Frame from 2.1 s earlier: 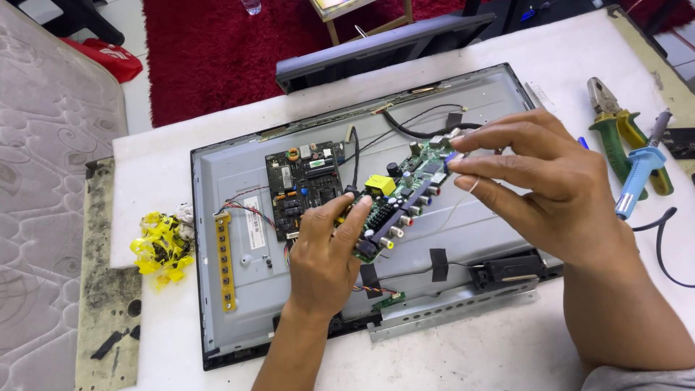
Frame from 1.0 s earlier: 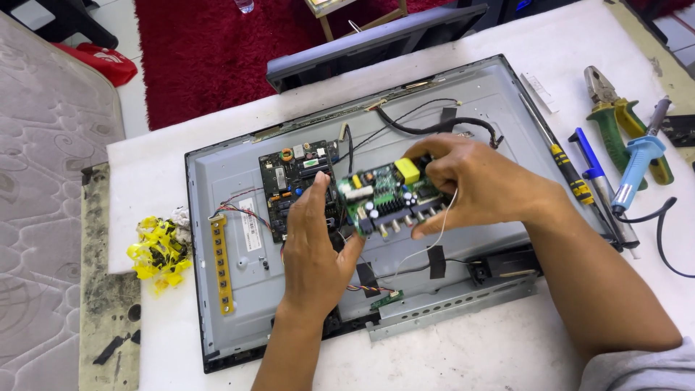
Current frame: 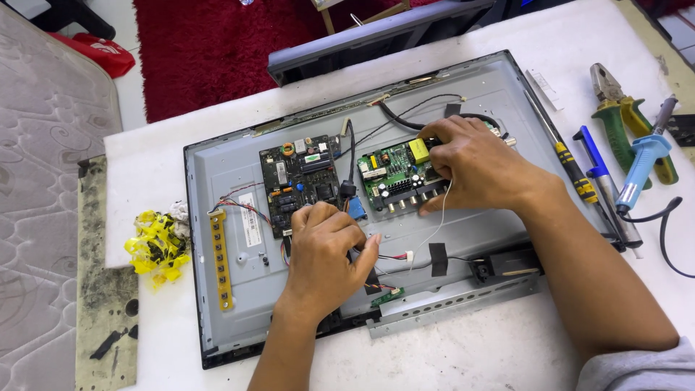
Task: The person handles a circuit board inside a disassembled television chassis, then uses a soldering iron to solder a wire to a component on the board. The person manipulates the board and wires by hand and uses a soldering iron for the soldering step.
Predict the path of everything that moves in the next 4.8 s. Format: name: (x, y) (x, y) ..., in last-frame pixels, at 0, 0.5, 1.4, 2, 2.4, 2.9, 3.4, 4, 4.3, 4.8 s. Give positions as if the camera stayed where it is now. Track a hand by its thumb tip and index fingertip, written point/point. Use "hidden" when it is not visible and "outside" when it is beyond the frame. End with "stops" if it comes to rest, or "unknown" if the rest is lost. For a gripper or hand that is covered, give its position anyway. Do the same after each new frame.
black circuit board: (301, 181) (301, 181) (301, 181) (301, 181) (301, 181) (301, 181) (301, 181) (302, 184) (301, 182) (271, 168)
thin white wire: (442, 220) (447, 225) (461, 260) (461, 260) (461, 260) hidden hidden (406, 199) (408, 214) (388, 218)
left hand: (373, 239)/(360, 253) (377, 237)/(373, 208) (377, 233)/(370, 203) (376, 234)/(367, 209) (376, 235)/(368, 210) (369, 229)/(366, 208) (411, 271)/(405, 239) (294, 207)/(256, 181) (287, 201)/(252, 176) (242, 197)/(229, 177)
right hand: (432, 216)/(456, 183) (439, 215)/(464, 184) (500, 136)/(498, 137) (510, 159)/(501, 163) (508, 155)/(498, 156) (460, 305)/(439, 275) (421, 257)/(421, 247) (459, 173)/(451, 165) (444, 186)/(431, 176) (414, 188)/(405, 179)

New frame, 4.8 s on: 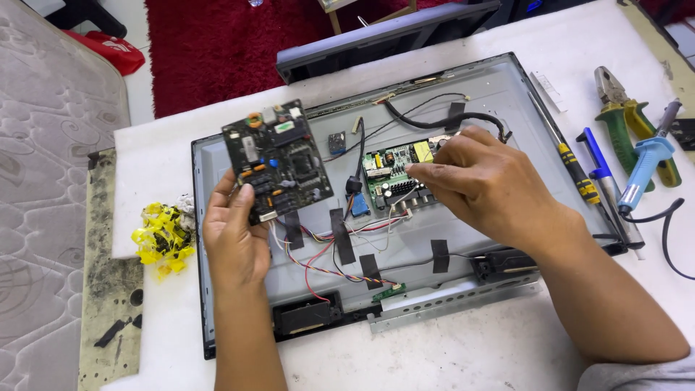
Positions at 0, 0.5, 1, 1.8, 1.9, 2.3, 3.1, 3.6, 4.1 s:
black circuit board: (277, 162) (310, 161) (326, 159) (361, 185) (364, 188) (385, 194) (389, 187) stops
thin white wire: (391, 212) hidden hidden hidden hidden (449, 246) (402, 221) (383, 239) (373, 199)
left hand: (248, 189)/(235, 170) (293, 203)/(277, 171) (321, 209)/(298, 177) (346, 215)/(329, 192) (350, 215)/(334, 194) (368, 216)/(355, 190) (360, 219)/(345, 189) (382, 227)/(384, 212) (355, 213)/(358, 212)
right hand: (417, 183)/(409, 174) (409, 181)/(394, 168) (411, 173)/(401, 175) (448, 197)/(451, 197) (452, 205)/(457, 203) (478, 247)/(476, 253) (425, 197)/(422, 194) (395, 215)/(386, 211) (640, 96)/(624, 82)

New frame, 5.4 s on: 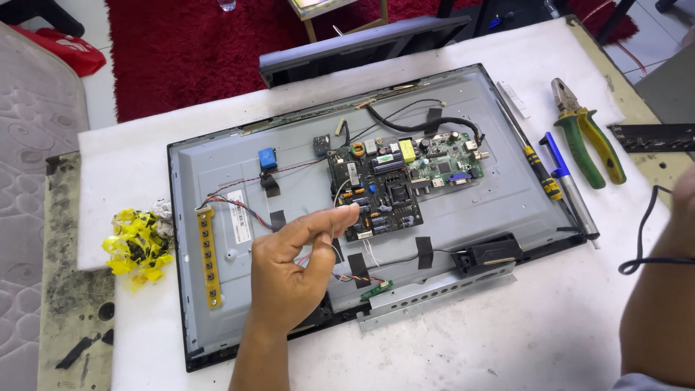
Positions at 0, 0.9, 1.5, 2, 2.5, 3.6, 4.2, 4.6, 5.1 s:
light blue soldering iron: hidden (449, 218) (433, 266) (434, 256) (412, 237) (512, 135) (489, 145) stops
thin white wire: (339, 195) (422, 261) (415, 307) hidden hidden (283, 237) (299, 226) (287, 217) (321, 217)
left hand: (326, 237)/(348, 212) (404, 238)/(402, 221) (395, 235)/(401, 220) (411, 248)/(416, 228) (397, 231)/(390, 218) (312, 210)/(312, 195) (322, 202)/(320, 200) (336, 174)/(316, 157) (340, 185)/(340, 177)

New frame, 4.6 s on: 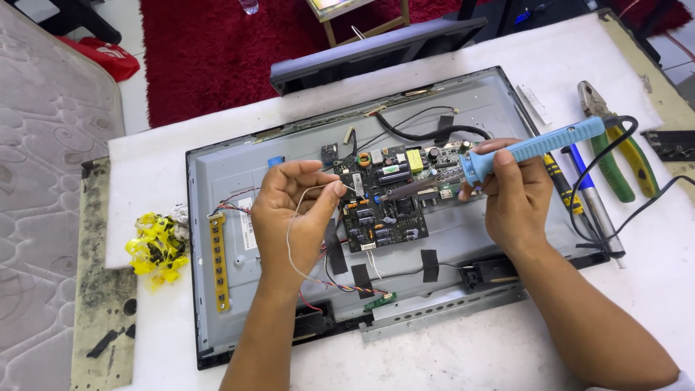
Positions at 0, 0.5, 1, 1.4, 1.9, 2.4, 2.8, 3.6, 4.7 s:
light blue soldering iron: (497, 160) (499, 161) (496, 164) (495, 170) (495, 172) (492, 178) (491, 184) (493, 200) (487, 210)
thin white wire: (290, 228) (324, 227) (332, 241) (357, 238) (347, 238) (347, 235) (348, 237) (365, 242) (367, 241)
left hand: (339, 186)/(319, 169) (344, 196)/(345, 188) (356, 204)/(360, 197) (361, 206)/(363, 205) (358, 205)/(362, 206) (357, 205)/(361, 207) (359, 206)/(363, 206) (365, 207)/(369, 208) (365, 205)/(368, 206)
right hand: (507, 152)/(484, 156) (506, 153)/(483, 155) (495, 158)/(476, 159) (496, 169)/(481, 162) (493, 171)/(481, 162) (486, 177)/(475, 170) (480, 184)/(475, 178) (477, 203)/(479, 191) (469, 214)/(475, 202)

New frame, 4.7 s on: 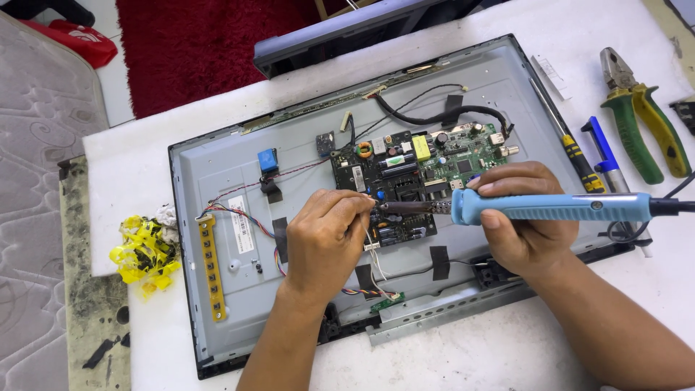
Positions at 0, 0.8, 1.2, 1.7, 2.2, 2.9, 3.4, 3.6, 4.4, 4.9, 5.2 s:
light blue soldering iron: (505, 207) (508, 220) (501, 248) (496, 254) (502, 262) (497, 266) (493, 267) (500, 263) (510, 213) (497, 234) (487, 246)
thin white wire: (370, 243) (372, 243) (372, 244) (375, 245) (374, 247) (374, 247) (373, 250) (373, 249) (327, 231) (340, 233) (352, 240)
left hand: (366, 202)/(370, 205) (359, 214)/(370, 210) (362, 213)/(370, 210) (366, 217)/(372, 213) (367, 216)/(373, 213) (368, 221)/(375, 216) (368, 222)/(375, 216) (370, 223)/(376, 218) (343, 195)/(346, 191) (348, 198)/(353, 196) (353, 197)/(358, 198)
right hand: (485, 213)/(491, 198) (484, 223)/(493, 207) (472, 249)/(483, 222) (472, 258)/(483, 229) (470, 267)/(481, 236) (464, 269)/(475, 241) (461, 271)/(474, 242) (466, 267)/(480, 238) (489, 217)/(502, 193) (470, 236)/(483, 210) (455, 250)/(471, 220)

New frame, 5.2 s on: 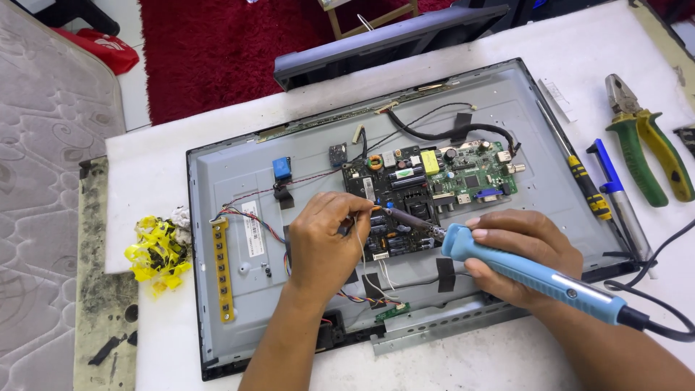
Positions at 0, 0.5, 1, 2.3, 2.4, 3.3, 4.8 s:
light blue soldering iron: (494, 258) (495, 261) (486, 265) (506, 235) (505, 235) (500, 240) (505, 247)
thin white wire: (362, 248) (378, 250) (374, 250) (407, 224) (407, 223) (346, 205) (364, 217)
left hand: (364, 206)/(369, 207) (368, 211)/(373, 207) (373, 210)/(369, 208) (446, 267)/(435, 240) (455, 274)/(444, 240) (349, 226)/(327, 187) (368, 214)/(367, 210)
right hand: (463, 261)/(478, 233) (463, 265)/(479, 235) (456, 273)/(469, 240) (477, 236)/(494, 215) (477, 236)/(493, 215) (470, 243)/(485, 218) (475, 249)/(493, 224)

